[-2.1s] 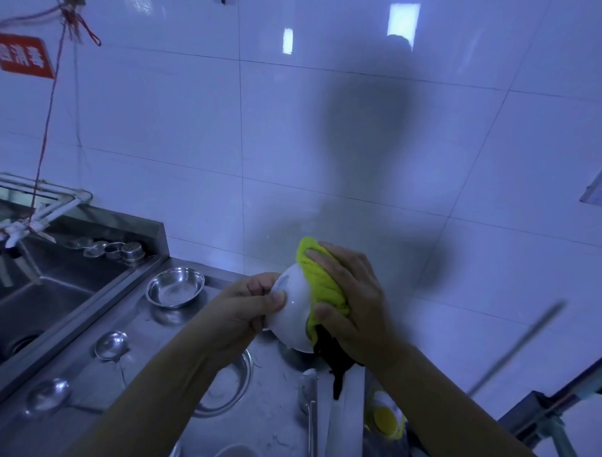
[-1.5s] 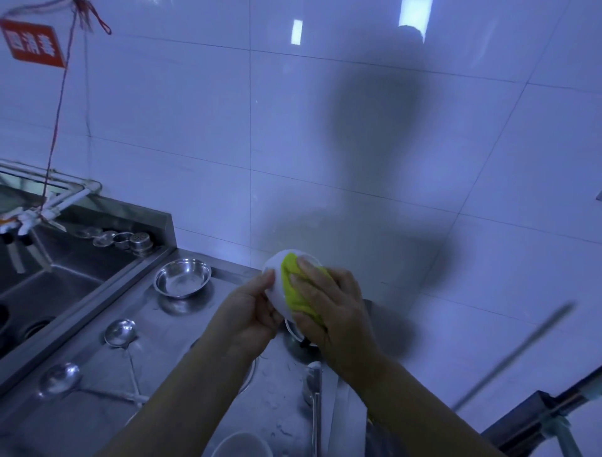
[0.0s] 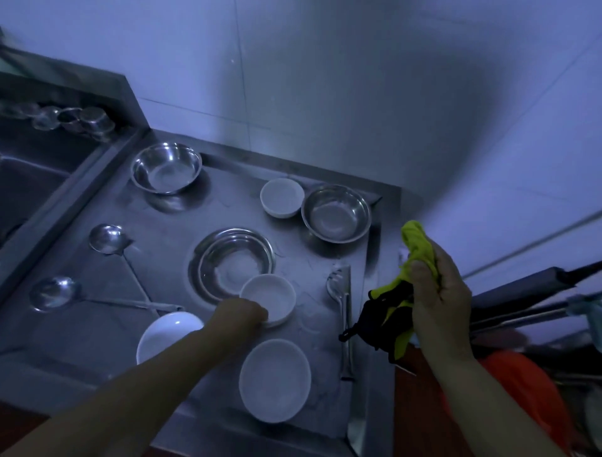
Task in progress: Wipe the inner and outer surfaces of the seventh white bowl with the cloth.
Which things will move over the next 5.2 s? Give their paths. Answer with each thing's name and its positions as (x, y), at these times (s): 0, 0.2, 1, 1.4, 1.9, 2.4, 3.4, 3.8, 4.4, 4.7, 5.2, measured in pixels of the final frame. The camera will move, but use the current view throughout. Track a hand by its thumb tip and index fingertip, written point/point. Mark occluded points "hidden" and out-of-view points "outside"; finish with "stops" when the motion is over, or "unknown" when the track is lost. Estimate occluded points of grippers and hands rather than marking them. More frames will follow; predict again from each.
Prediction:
small white bowl: (282, 197) (282, 197) (282, 197) (277, 197) (312, 200) (429, 143) (592, 146) (586, 120) outside outside (550, 143)
yellow and black cloth: (418, 268) (408, 268) (378, 266) (382, 265) (409, 280) (469, 195) (561, 238) (572, 207) (591, 210) (525, 250) (516, 223)

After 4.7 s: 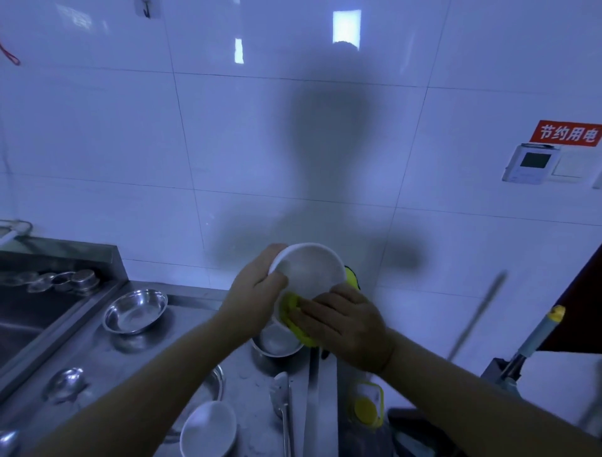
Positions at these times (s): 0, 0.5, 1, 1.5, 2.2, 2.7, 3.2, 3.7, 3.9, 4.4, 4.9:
small white bowl: (308, 278) (301, 265) (298, 276) (284, 298) (280, 302) (290, 305) (290, 310) (310, 280) (311, 271) (308, 258) (302, 261)
yellow and black cloth: (303, 316) (297, 303) (295, 308) (295, 292) (284, 317) (309, 337) (334, 317) (325, 268) (306, 262) (354, 283) (343, 290)
left hand: (284, 277)/(299, 258) (286, 274)/(279, 248) (283, 278)/(284, 254) (267, 281)/(278, 262) (274, 273)/(289, 262) (273, 297)/(281, 263) (277, 320)/(283, 309) (304, 282)/(316, 275) (305, 281)/(320, 269) (278, 263)/(292, 249) (276, 259)/(287, 251)
right hand: (299, 313)/(294, 303) (287, 299)/(285, 284) (294, 304)/(289, 296) (297, 299)/(290, 290) (293, 348)/(274, 289) (308, 347)/(295, 333) (311, 325)/(309, 280) (324, 251)/(314, 230) (306, 274)/(292, 254) (356, 250)/(356, 227) (343, 269)/(332, 258)

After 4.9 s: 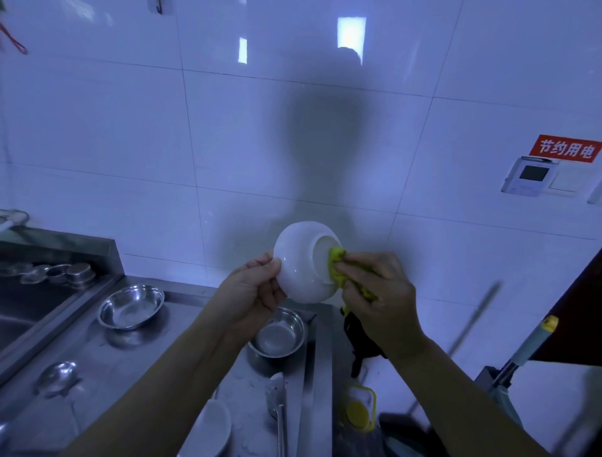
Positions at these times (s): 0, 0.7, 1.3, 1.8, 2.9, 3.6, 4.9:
small white bowl: (309, 262) (303, 255) (311, 262) (317, 263) (312, 290) (294, 311) (197, 413)
yellow and black cloth: (348, 292) (321, 271) (340, 274) (347, 275) (356, 330) (319, 344) (286, 376)
left hand: (283, 260)/(294, 252) (298, 262)/(307, 252) (297, 269)/(313, 264) (297, 270)/(315, 261) (290, 266)/(305, 267) (269, 305)/(281, 302) (172, 412)/(168, 426)
right hand: (350, 271)/(338, 260) (317, 244)/(316, 219) (343, 270)/(335, 245) (353, 268)/(349, 238) (335, 291)/(341, 290) (303, 337)/(307, 329) (288, 351)/(293, 340)

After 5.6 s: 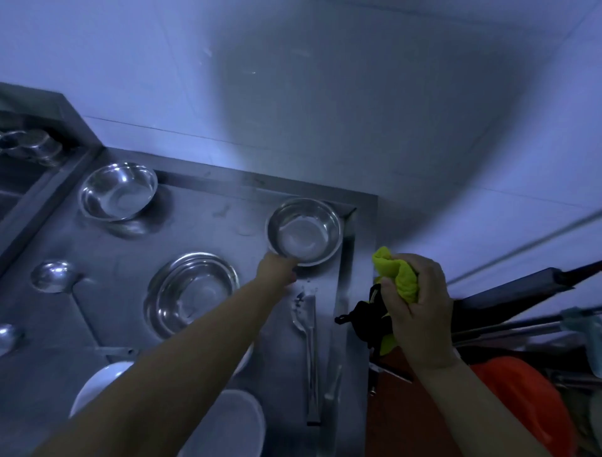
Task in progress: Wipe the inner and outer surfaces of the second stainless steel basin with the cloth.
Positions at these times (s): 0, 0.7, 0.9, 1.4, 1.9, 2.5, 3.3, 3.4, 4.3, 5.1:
stainless steel basin: (305, 232) (317, 211) (315, 196) (329, 160) (390, 108) (534, 64) (507, 249) (517, 256) (550, 73) (381, 222)
yellow and black cloth: (384, 302) (417, 311) (408, 318) (410, 214) (338, 296) (442, 303) (544, 343) (567, 309) (579, 309) (552, 304)
left hand: (296, 262)/(292, 264) (277, 230)/(278, 220) (265, 213)/(269, 178) (224, 182)/(255, 137) (251, 171)/(283, 125) (374, 242)/(426, 117) unknown
right hand: (386, 276)/(394, 258) (409, 290)/(412, 271) (400, 296)/(402, 271) (357, 199)/(454, 136) (284, 315)/(279, 243) (389, 269)/(392, 224) (492, 336)/(459, 310) (523, 315)/(487, 290) (507, 295)/(468, 260) (560, 244)/(542, 173)

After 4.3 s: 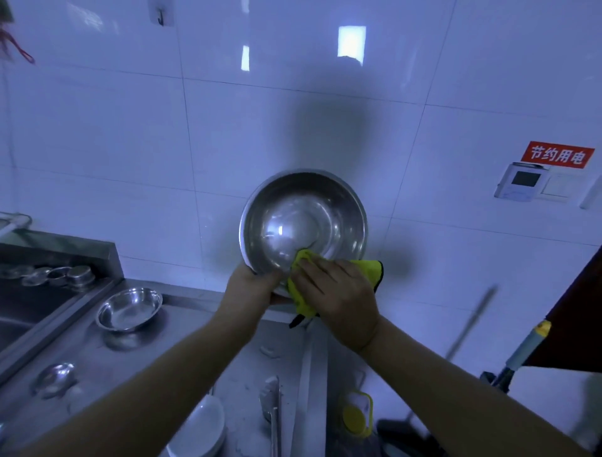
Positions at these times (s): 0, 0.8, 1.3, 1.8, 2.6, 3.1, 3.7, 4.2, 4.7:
stainless steel basin: (303, 232) (287, 276) (291, 279) (290, 284) (289, 280) (289, 273) (298, 273) (299, 298) (315, 251)
yellow and black cloth: (325, 281) (326, 285) (321, 286) (331, 301) (329, 265) (295, 312) (319, 312) (328, 292) (293, 275)
left hand: (287, 276)/(290, 260) (254, 297)/(262, 284) (253, 274)/(262, 272) (250, 265)/(264, 262) (253, 259)/(265, 258) (245, 258)/(262, 261) (276, 330)/(279, 309) (272, 290)/(278, 298) (264, 245)/(298, 260)
right hand: (304, 275)/(299, 272) (325, 269)/(308, 250) (303, 280)/(296, 249) (316, 319)/(308, 308) (314, 265)/(300, 262) (284, 331)/(273, 302) (320, 318)/(298, 301) (314, 300)/(322, 262) (274, 277)/(270, 268)

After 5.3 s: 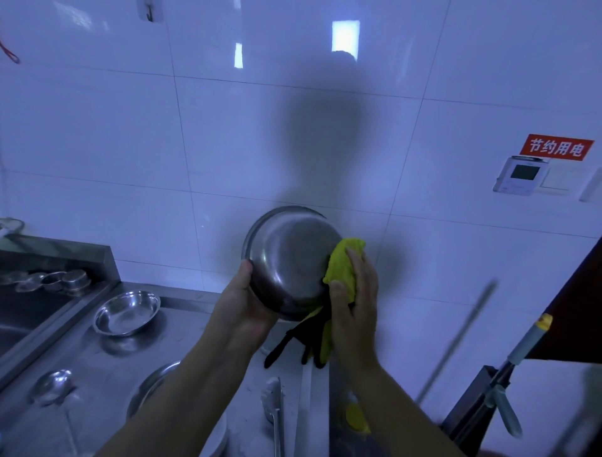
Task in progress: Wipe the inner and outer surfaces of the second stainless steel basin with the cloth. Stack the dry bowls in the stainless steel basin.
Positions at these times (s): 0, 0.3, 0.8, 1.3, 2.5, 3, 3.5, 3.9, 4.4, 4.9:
stainless steel basin: (294, 262) (300, 268) (298, 258) (287, 256) (285, 265) (280, 288) (225, 338) (202, 383) (110, 420) (56, 352)
yellow and black cloth: (334, 294) (341, 269) (313, 282) (293, 261) (342, 288) (322, 281) (313, 418) outside stops
left hand: (250, 258)/(278, 256) (257, 262)/(284, 260) (251, 251)/(283, 253) (269, 252)/(293, 250) (241, 265)/(267, 260) (256, 276)/(265, 288) (206, 332)/(207, 344) (182, 377)/(182, 391) (87, 432)/(84, 438) (42, 369)/(41, 371)
right hand: (334, 276)/(347, 248) (332, 253)/(340, 222) (313, 290)/(296, 277) (280, 280)/(262, 259) (348, 272)/(338, 237) (317, 267)/(302, 243) (289, 408)/(276, 374) outside outside (152, 382)/(142, 377)

